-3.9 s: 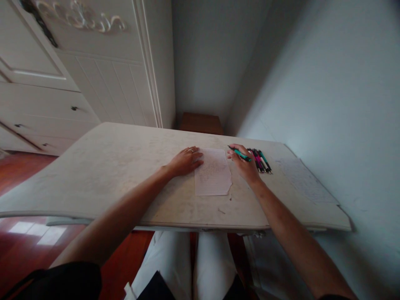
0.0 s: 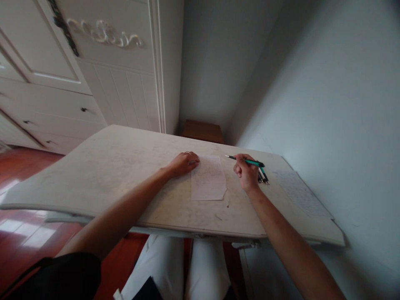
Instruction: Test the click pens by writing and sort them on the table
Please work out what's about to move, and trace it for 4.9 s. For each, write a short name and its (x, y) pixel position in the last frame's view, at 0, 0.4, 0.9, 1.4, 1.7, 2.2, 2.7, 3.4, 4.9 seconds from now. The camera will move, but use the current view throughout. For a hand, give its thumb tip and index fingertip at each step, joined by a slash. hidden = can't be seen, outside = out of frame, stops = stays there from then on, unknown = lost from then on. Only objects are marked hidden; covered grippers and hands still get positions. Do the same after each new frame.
green click pen: (246, 161) (240, 161) (242, 161) (248, 161) (249, 162) (242, 163) (233, 174) (245, 150) hidden
bunch of colored click pens: (262, 175) (262, 175) (262, 175) (262, 175) (262, 175) (262, 175) (262, 175) (262, 175) (252, 169)
right hand: (237, 156)/(236, 159) (240, 154)/(231, 159) (252, 151)/(235, 160) (270, 150)/(245, 148) (268, 150)/(241, 146) (256, 149)/(232, 148) (233, 162)/(223, 168) (254, 153)/(247, 149) (245, 165)/(265, 162)

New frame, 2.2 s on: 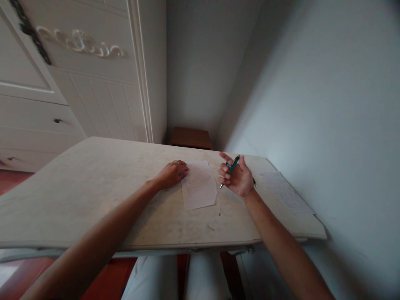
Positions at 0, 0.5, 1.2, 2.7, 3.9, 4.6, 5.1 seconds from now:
green click pen: (231, 170) (223, 181) (232, 157) hidden hidden hidden hidden
bunch of colored click pens: (248, 176) (248, 176) (248, 176) (240, 174) (237, 169) (125, 153) (102, 159)
right hand: (242, 155)/(220, 155) (221, 169)/(213, 176) (241, 159)/(234, 156) (234, 170)/(252, 166) (227, 164)/(229, 166) (126, 155)/(126, 152) (99, 162)/(106, 154)

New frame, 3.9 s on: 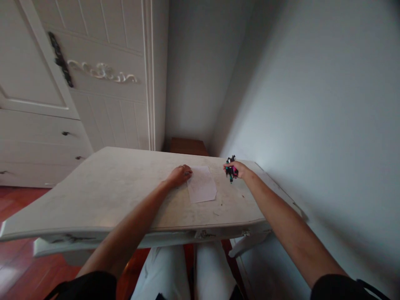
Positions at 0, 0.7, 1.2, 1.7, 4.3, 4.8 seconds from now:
bunch of colored click pens: (231, 168) (149, 159) (128, 165) (122, 170) stops
right hand: (224, 166)/(225, 168) (141, 161)/(141, 159) (117, 168)/(121, 161) (112, 169)/(120, 162) (208, 288)/(216, 266) (211, 290)/(222, 264)

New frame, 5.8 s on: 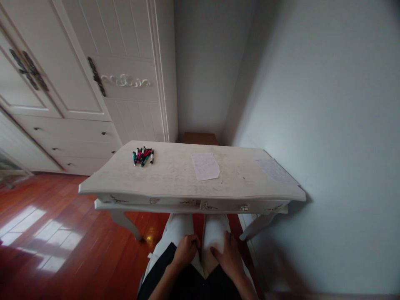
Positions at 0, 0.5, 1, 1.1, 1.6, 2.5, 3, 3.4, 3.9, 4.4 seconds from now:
left hand: (194, 246)/(200, 250) (190, 246)/(196, 247) (138, 186)/(143, 183) (136, 173)/(137, 167) (144, 164)/(135, 161) (142, 162)/(136, 161) (140, 162)/(138, 160) (143, 162)/(142, 159) (138, 164)/(136, 160) (135, 165)/(135, 159)
right hand: (215, 248)/(226, 233) (215, 246)/(214, 226) (217, 223)/(195, 214) (214, 199)/(197, 195) (221, 146)/(219, 145) (227, 148)/(224, 147) (225, 151)/(222, 150) stops

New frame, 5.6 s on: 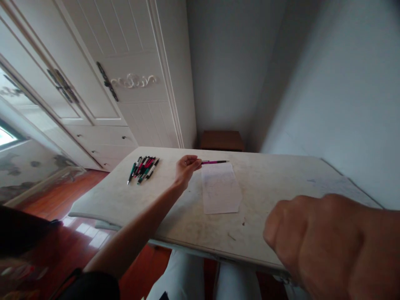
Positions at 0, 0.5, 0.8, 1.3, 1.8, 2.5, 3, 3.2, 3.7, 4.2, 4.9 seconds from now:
left hand: (202, 162)/(197, 159) (202, 160)/(197, 159) (204, 161)/(198, 160) (203, 160)/(199, 159) (208, 163)/(205, 159) (204, 160)/(205, 168) (202, 156)/(203, 166) (205, 159)/(204, 165) (206, 160)/(204, 172) (207, 161)/(206, 165) (204, 159)/(199, 174)

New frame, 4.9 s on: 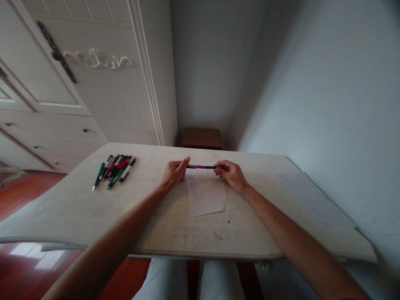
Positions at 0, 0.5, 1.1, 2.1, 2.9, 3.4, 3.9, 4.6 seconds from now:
pink click pen: (199, 167) (203, 166) (191, 163) (185, 174) hidden hidden hidden hidden
black pen grip section: hidden hidden (214, 165) (217, 169) (215, 169) (215, 172) (216, 172) (218, 174)
thin pen refill: hidden hidden (203, 165) (206, 172) (202, 172) stops
left hand: (189, 158)/(184, 174) (199, 170)/(194, 164) (189, 161)/(186, 163) (184, 172)/(182, 170) (196, 177)/(198, 174) (194, 175)/(196, 176) (193, 175)/(195, 176) (188, 173)/(192, 174)
right hand: (214, 170)/(214, 167) (221, 161)/(219, 170) (217, 169)/(217, 166) (221, 169)/(219, 167) (219, 169)/(218, 170) (219, 172)/(216, 171) (220, 172)/(216, 172) (224, 171)/(218, 174)

